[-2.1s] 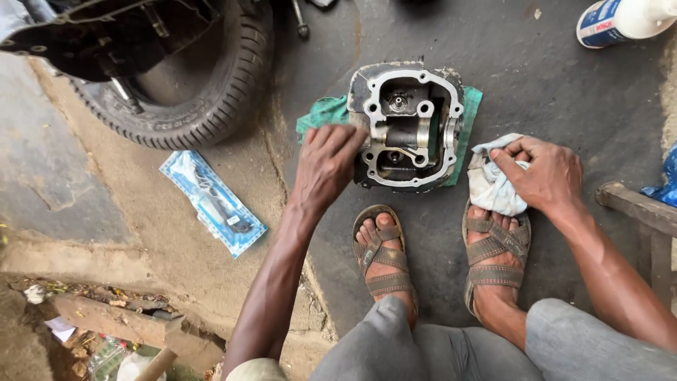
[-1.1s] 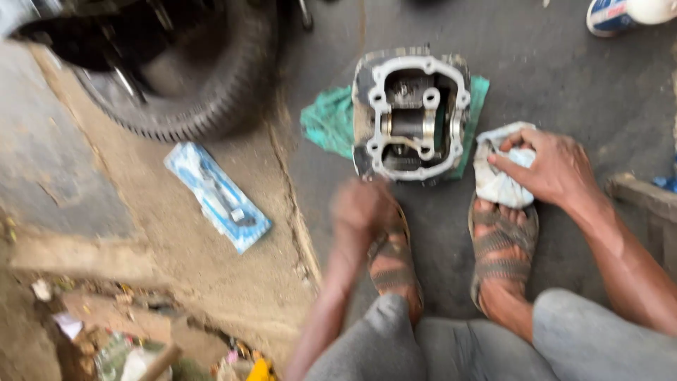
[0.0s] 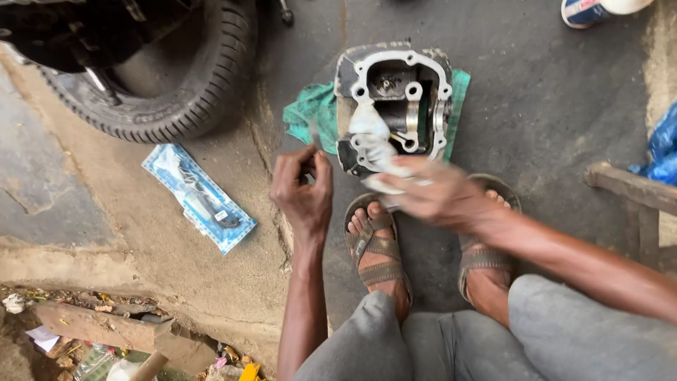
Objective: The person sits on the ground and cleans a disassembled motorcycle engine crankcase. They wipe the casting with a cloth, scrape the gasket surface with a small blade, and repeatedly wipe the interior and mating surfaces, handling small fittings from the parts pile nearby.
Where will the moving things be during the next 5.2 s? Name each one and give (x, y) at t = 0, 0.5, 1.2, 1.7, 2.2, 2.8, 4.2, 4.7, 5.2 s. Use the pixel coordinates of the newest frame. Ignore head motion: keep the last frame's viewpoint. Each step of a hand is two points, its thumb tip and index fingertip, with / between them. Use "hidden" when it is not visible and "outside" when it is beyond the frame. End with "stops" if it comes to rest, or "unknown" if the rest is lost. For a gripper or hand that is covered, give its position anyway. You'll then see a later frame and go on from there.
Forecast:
metal engine casting: (394, 110) (394, 110) (394, 110) (394, 110) (394, 110) (394, 110) (401, 83) stops
white cleaning rag: (376, 146) (367, 123) (468, 182) (475, 116) (495, 105) (476, 138) (457, 124) (455, 123) (466, 126)
flat steel scraper blade: (314, 140) (300, 143) (318, 132) (322, 104) (323, 115) (423, 126) hidden hidden hidden
left hand: (315, 154)/(313, 152) (297, 148)/(293, 143) (314, 138)/(311, 133) (322, 113)/(319, 110) (322, 125)/(319, 121) (415, 137)/(415, 116) (433, 121)/(428, 114) (438, 120)/(431, 112) (439, 110)/(439, 108)
right hand: (401, 189)/(391, 183) (372, 175)/(349, 162) (480, 184)/(484, 170) (485, 134)/(478, 116) (501, 114)/(488, 108) (475, 116)/(473, 125) (457, 97)/(463, 113) stops

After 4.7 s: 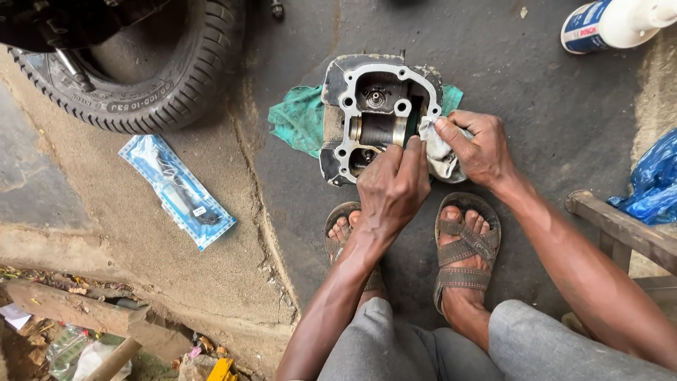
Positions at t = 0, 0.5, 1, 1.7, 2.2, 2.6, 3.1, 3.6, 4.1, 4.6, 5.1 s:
metal engine casting: (381, 123) (384, 117) (384, 127) (378, 118) (380, 113) (382, 116) (378, 119) (381, 116) (382, 113) (380, 108) (385, 117)
white cleaning rag: (439, 148) (450, 151) (461, 180) (437, 146) (433, 142) (439, 138) (450, 204) (439, 150) (439, 149) (455, 171) (454, 180)
left hand: (421, 147)/(414, 139) (423, 136)/(423, 134) (417, 105)/(398, 113) (417, 138)/(412, 132) (417, 141)/(410, 136) (420, 142)/(420, 139) (412, 162)/(390, 162) (411, 131)/(404, 139) (410, 138)/(408, 125) (428, 122)/(426, 131) (371, 112)/(365, 119)
right hand: (439, 122)/(445, 141) (441, 121)/(447, 140) (441, 156)/(441, 167) (435, 121)/(436, 133) (438, 122)/(439, 126) (439, 122)/(440, 127) (432, 173)/(436, 183) (433, 120)/(438, 125) (431, 121)/(436, 129) (431, 132)/(440, 141) (443, 151)/(442, 159)

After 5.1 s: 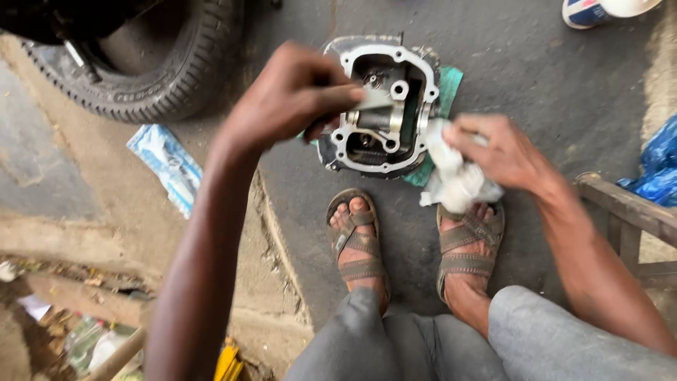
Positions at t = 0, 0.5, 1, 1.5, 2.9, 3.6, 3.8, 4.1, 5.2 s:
metal engine casting: (380, 108) (371, 101) (372, 98) (374, 98) (378, 94) (375, 88) (374, 86) (377, 88) (374, 96)
white cleaning rag: (455, 173) (433, 134) (431, 133) (432, 137) (435, 127) (437, 127) (447, 132) (435, 140) (438, 127)
left hand: (365, 103)/(360, 110) (412, 122)/(402, 134) (409, 122)/(399, 120) (419, 120)/(408, 128) (404, 111)/(396, 111) (422, 113)/(418, 116) (416, 108)/(418, 109) (436, 100)/(430, 90) (423, 120)/(411, 129)
right hand: (443, 144)/(444, 152) (431, 103)/(440, 115) (441, 101)/(447, 122) (428, 103)/(438, 119) (430, 103)/(445, 116) (434, 101)/(442, 111) (438, 101)/(442, 111) (439, 111)/(440, 119) (435, 104)/(442, 108)

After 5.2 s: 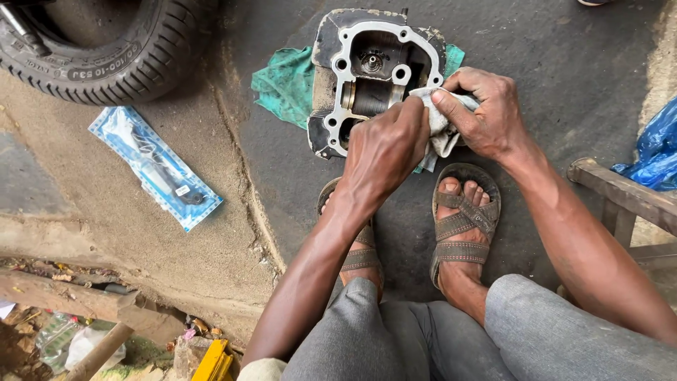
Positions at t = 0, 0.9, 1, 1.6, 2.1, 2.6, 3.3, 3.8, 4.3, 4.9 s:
white cleaning rag: (439, 119) (464, 181) (450, 142) (437, 116) (440, 108) (437, 116) (448, 164) (437, 158) (463, 168) (437, 177)
flat steel scraper blade: hidden (355, 142) (332, 139) hidden hidden hidden (399, 134) (321, 139) (359, 107) (444, 137)
left hand: (425, 112)/(411, 121) (375, 145)/(363, 152) (356, 125)/(348, 134) (418, 117)/(405, 127) (428, 106)/(414, 114) (418, 114)/(413, 121) (412, 138)/(391, 133) (334, 118)/(328, 124) (364, 91)/(364, 96) (432, 143)/(434, 134)
right hand: (437, 94)/(442, 98) (447, 167)/(438, 149) (441, 129)/(442, 119) (442, 96)/(445, 94) (436, 102)/(441, 105) (433, 107)/(441, 108) (435, 144)/(433, 132) (442, 124)/(429, 115) (470, 126)/(451, 134) (481, 141)/(458, 135)

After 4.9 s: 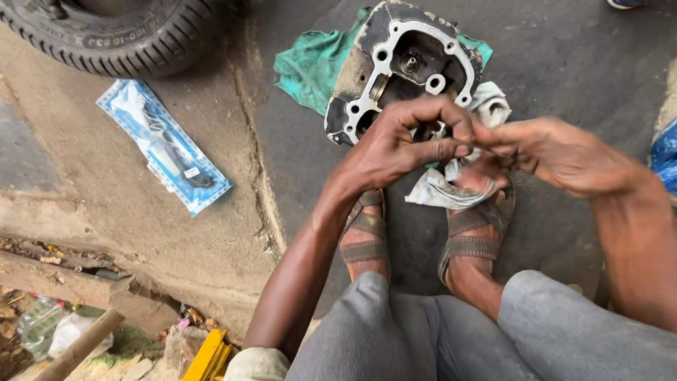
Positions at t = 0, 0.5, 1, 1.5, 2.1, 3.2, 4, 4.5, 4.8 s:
metal engine casting: (407, 83) (409, 96) (381, 88) (400, 100) (383, 86) (443, 93) (451, 90) (440, 101) (433, 103)
white cleaning rag: (461, 169) (461, 169) (461, 169) (461, 169) (461, 169) (427, 104) (387, 134) (383, 119) (426, 201)
flat steel scraper blade: (472, 143) (452, 117) (445, 108) (305, 70) (306, 54) stops
left hand: (463, 147)/(466, 139) (389, 89)/(376, 77) (421, 124)/(412, 85) (285, 62)/(280, 52) (306, 129)/(302, 125) (421, 169)/(472, 154) (379, 112)/(371, 75) (439, 108)/(438, 94) (404, 154)/(422, 135)
right hand: (506, 150)/(481, 143) (454, 132)/(486, 135) (483, 107)/(482, 99) (409, 194)/(420, 154) (468, 99)/(498, 108) (529, 55)/(492, 61) (539, 36)/(487, 47) (528, 43)/(480, 55) (525, 45)/(473, 57)

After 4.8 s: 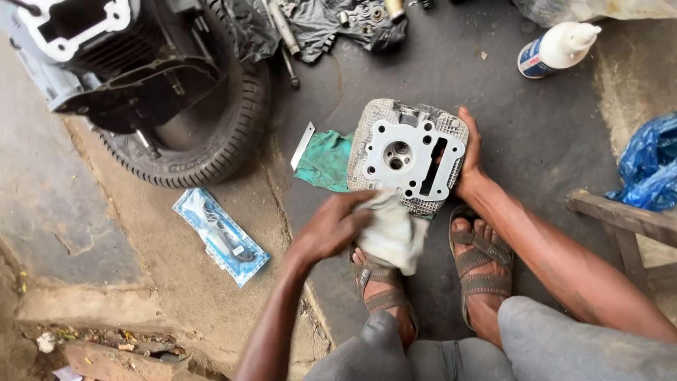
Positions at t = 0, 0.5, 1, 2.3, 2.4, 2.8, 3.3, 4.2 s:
metal engine casting: (407, 157) (414, 150) (405, 153) (378, 151) (387, 152) (388, 145) (383, 131) (383, 131)
white cleaning rag: (391, 231) (374, 201) (382, 172) (333, 146) (343, 142) (323, 115) (421, 142) (381, 100)
left hand: (369, 197)/(382, 182) (400, 160)/(390, 161) (391, 188)/(396, 169) (344, 144)/(340, 128) (356, 139)/(341, 122) (341, 142)/(334, 132) (425, 151)/(419, 157) (397, 123)/(390, 120)
right hand: (464, 102)/(429, 117) (469, 103)/(432, 113) (464, 106)/(426, 115) (403, 207)/(417, 198) (409, 207)/(423, 194) (407, 206)/(417, 184) (469, 182)/(494, 153) (491, 145)/(497, 142)

